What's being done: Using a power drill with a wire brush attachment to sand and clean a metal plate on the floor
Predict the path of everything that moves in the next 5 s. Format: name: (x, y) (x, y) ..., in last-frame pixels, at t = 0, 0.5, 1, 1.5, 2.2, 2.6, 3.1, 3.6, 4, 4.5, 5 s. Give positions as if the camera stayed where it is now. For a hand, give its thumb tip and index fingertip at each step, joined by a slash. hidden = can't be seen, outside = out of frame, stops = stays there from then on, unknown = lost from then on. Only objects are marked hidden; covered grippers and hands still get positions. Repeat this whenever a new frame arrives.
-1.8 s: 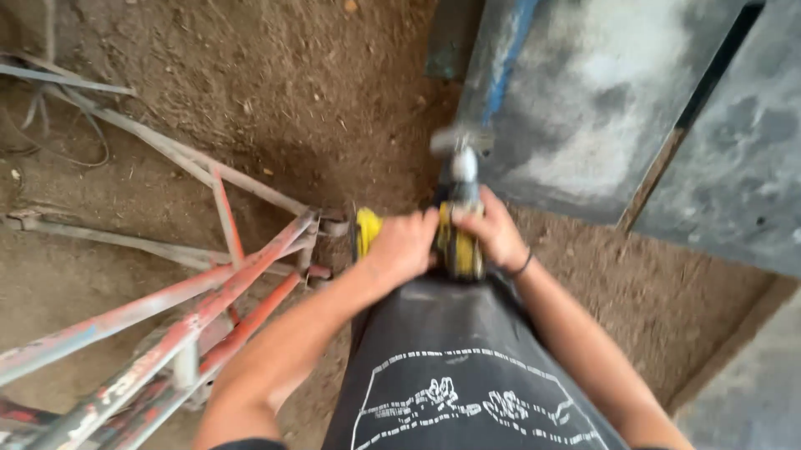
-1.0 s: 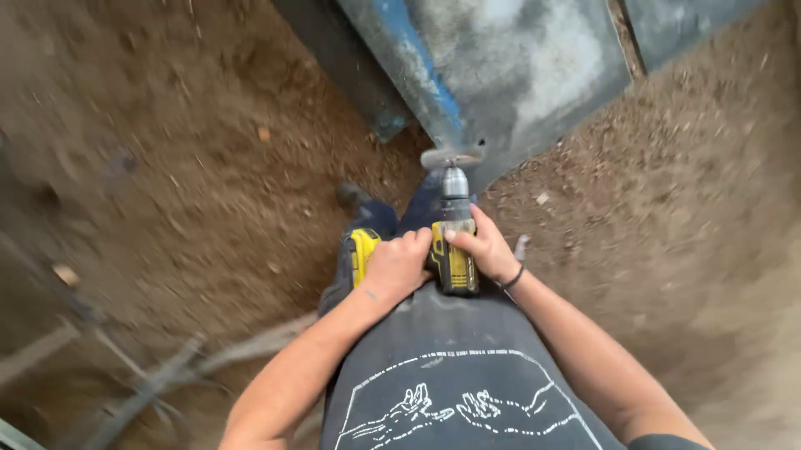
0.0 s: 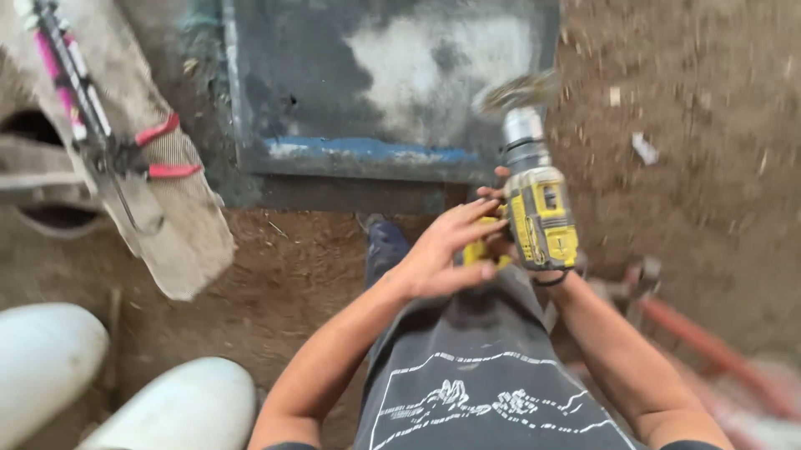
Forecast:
yellow cordless drill with wire brush: (536, 206) (481, 246) (477, 218) (424, 215) (385, 216) (393, 209) (357, 226) (362, 229) (384, 231) (378, 228) (364, 231)
left hand: (496, 275)/(504, 220) (512, 253)/(483, 217) (499, 224)/(480, 203) (441, 221)/(434, 197) (382, 205)/(379, 199) (367, 192)/(377, 190) (327, 191)/(342, 183) (300, 187)/(314, 182) (305, 184)/(321, 177) (360, 223)/(370, 206) (368, 237)/(374, 211)
right hand: (476, 243)/(482, 204) (475, 280)/(491, 263) (483, 257)/(496, 239) (428, 250)/(444, 234) (401, 242)/(408, 230) (408, 240)/(414, 227) (379, 253)/(383, 237) (371, 261)/(382, 243) (385, 267)/(401, 253) (379, 263)/(396, 251) (359, 262)/(378, 252)

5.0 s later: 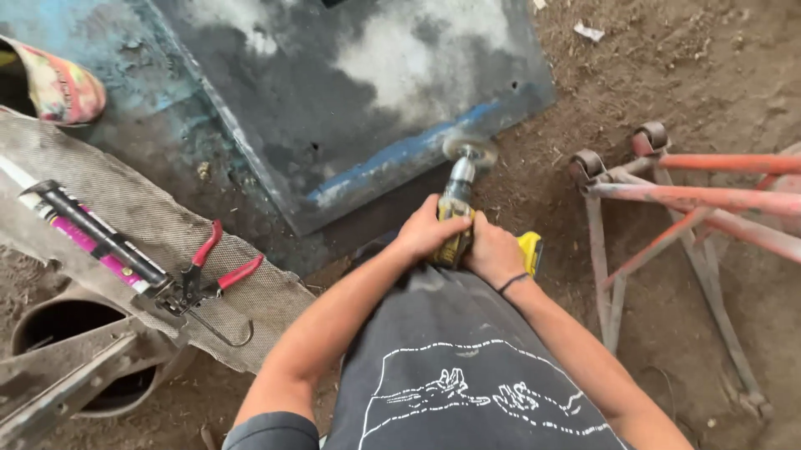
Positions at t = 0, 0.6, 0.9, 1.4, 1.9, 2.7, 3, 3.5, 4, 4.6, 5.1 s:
yellow cordless drill with wire brush: (454, 221) (428, 225) (452, 216) (456, 195) (458, 178) (429, 111) (453, 178) (415, 168) (393, 145) (409, 158) (397, 135)
left hand: (472, 221)/(449, 200) (446, 221)/(418, 202) (469, 212)/(442, 192) (476, 190)/(445, 173) (481, 171)/(449, 169) (444, 101)/(413, 110) (460, 168)/(430, 178) (415, 160)/(394, 164) (401, 138)/(372, 139) (409, 148)/(391, 155) (396, 121)/(379, 133)
right hand: (466, 251)/(476, 233) (445, 247)/(451, 225) (464, 243)/(474, 224) (480, 217)/(480, 201) (501, 180)/(489, 168) (469, 110)/(457, 96) (495, 164)/(477, 156) (456, 160)/(442, 148) (435, 141)/(426, 130) (456, 152)/(441, 140) (443, 131)/(430, 117)

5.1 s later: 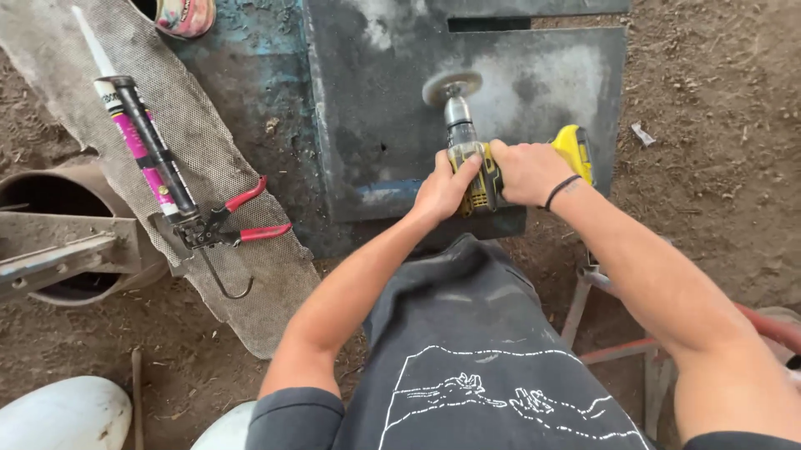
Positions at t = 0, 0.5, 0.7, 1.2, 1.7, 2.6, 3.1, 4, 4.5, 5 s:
yellow cordless drill with wire brush: (469, 165) (466, 199) (460, 140) (466, 132) (520, 112) (473, 115) (503, 117) (514, 121) (530, 106) (544, 105)
left hand: (481, 156)/(451, 155) (479, 188)/(455, 190) (465, 128)/(448, 130) (487, 137)/(455, 128) (546, 109)/(516, 129) (511, 113)/(477, 128) (565, 108)/(495, 122) (556, 120)/(511, 139) (573, 108)/(518, 124) (583, 112)/(528, 130)
right hand: (511, 179)/(504, 162) (509, 205)/(495, 189) (498, 154)/(495, 135) (503, 146)/(502, 132) (560, 120)/(558, 103) (499, 146)/(501, 114) (528, 145)/(529, 121) (542, 143)/(539, 118) (549, 140)/(550, 115) (566, 129)/(564, 114)

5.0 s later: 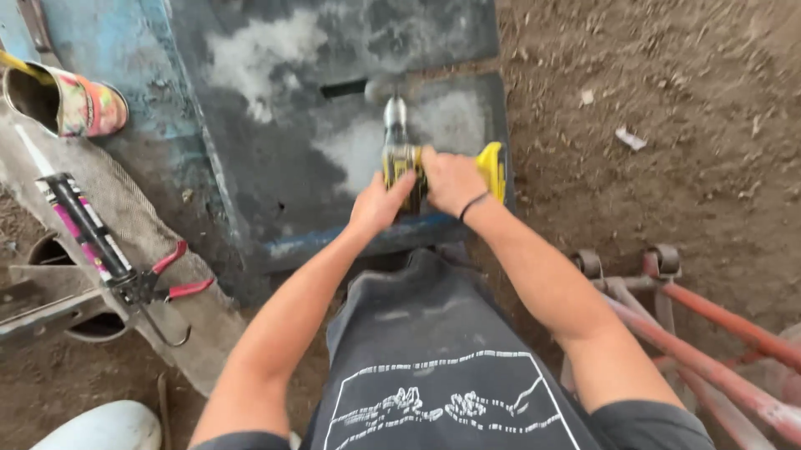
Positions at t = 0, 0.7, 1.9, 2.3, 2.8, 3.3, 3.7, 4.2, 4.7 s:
yellow cordless drill with wire brush: (402, 166) (418, 155) (483, 159) (498, 134) (509, 149) (507, 156) (517, 171) (518, 211) (439, 208)
left hand: (419, 176)/(394, 189) (438, 164)/(410, 175) (516, 167)/(477, 177) (533, 142)/(494, 157) (540, 157)/(497, 171) (532, 166)/(491, 174) (535, 180)/(494, 185) (544, 229)/(498, 228) (472, 206)/(456, 205)
right hand: (434, 183)/(432, 168) (445, 181)/(446, 162) (508, 178)/(505, 159) (521, 162)/(518, 137) (538, 177)/(534, 158) (536, 182)/(536, 162) (536, 200)/(538, 175) (538, 232)/(541, 215) (478, 227)/(467, 197)

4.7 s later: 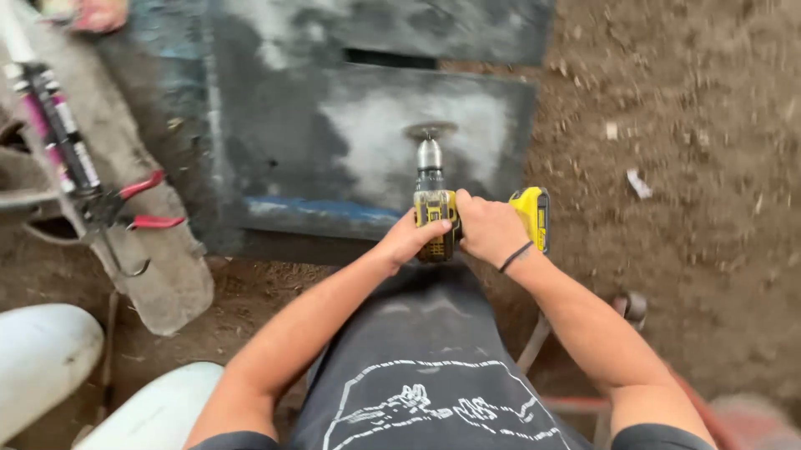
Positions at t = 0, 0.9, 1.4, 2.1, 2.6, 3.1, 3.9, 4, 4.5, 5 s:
yellow cordless drill with wire brush: (434, 212) (312, 156) (318, 207) (322, 222) (294, 259) (284, 163) (283, 227) (289, 256) (251, 187) (245, 154)
left hand: (468, 223)/(452, 215) (303, 163)/(312, 163) (306, 218)/(315, 206) (322, 227)/(326, 214) (296, 259)/(306, 245) (253, 181)/(279, 179) (263, 240)/(285, 236) (270, 272)/(287, 267) (211, 206)/(251, 209) (209, 166)/(249, 176)
right hand: (467, 242)/(465, 209) (332, 173)/(349, 157) (342, 220)/(351, 204) (353, 225)/(352, 213) (323, 262)/(319, 238) (310, 167)/(338, 159) (320, 233)/(315, 211) (327, 261)/(316, 232) (293, 190)/(301, 177) (287, 165)/(289, 140)

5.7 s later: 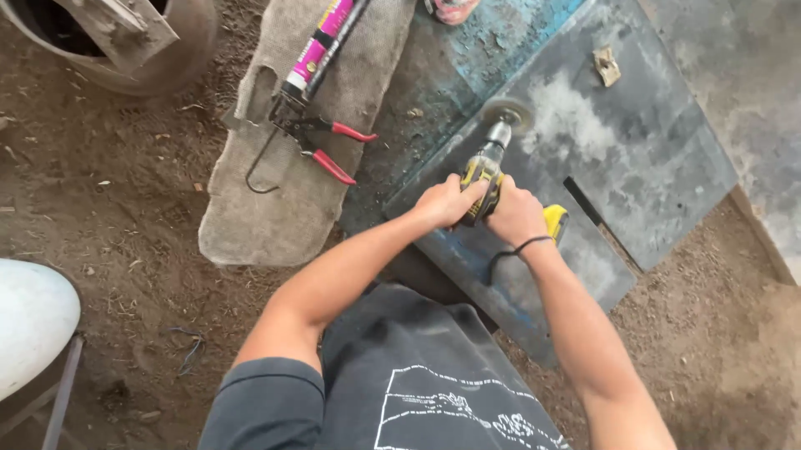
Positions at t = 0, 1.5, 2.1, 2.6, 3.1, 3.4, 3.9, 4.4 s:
yellow cordless drill with wire brush: (479, 183) (464, 220) (485, 226) (510, 203) (502, 308) (514, 336) (518, 322) (515, 344)
left hand: (495, 184)/(465, 193) (473, 225)/(448, 219) (487, 233)/(462, 231) (516, 209)/(487, 202) (535, 316)/(513, 306) (530, 337)/(516, 324) (538, 328)/(520, 311) (536, 354)/(520, 337)
right hand: (489, 211)/(502, 195) (491, 240)/(492, 211) (502, 254)/(504, 240) (520, 235)/(526, 220) (530, 332)/(529, 314) (544, 357)/(540, 331) (546, 318)/(532, 300) (543, 341)/(532, 326)

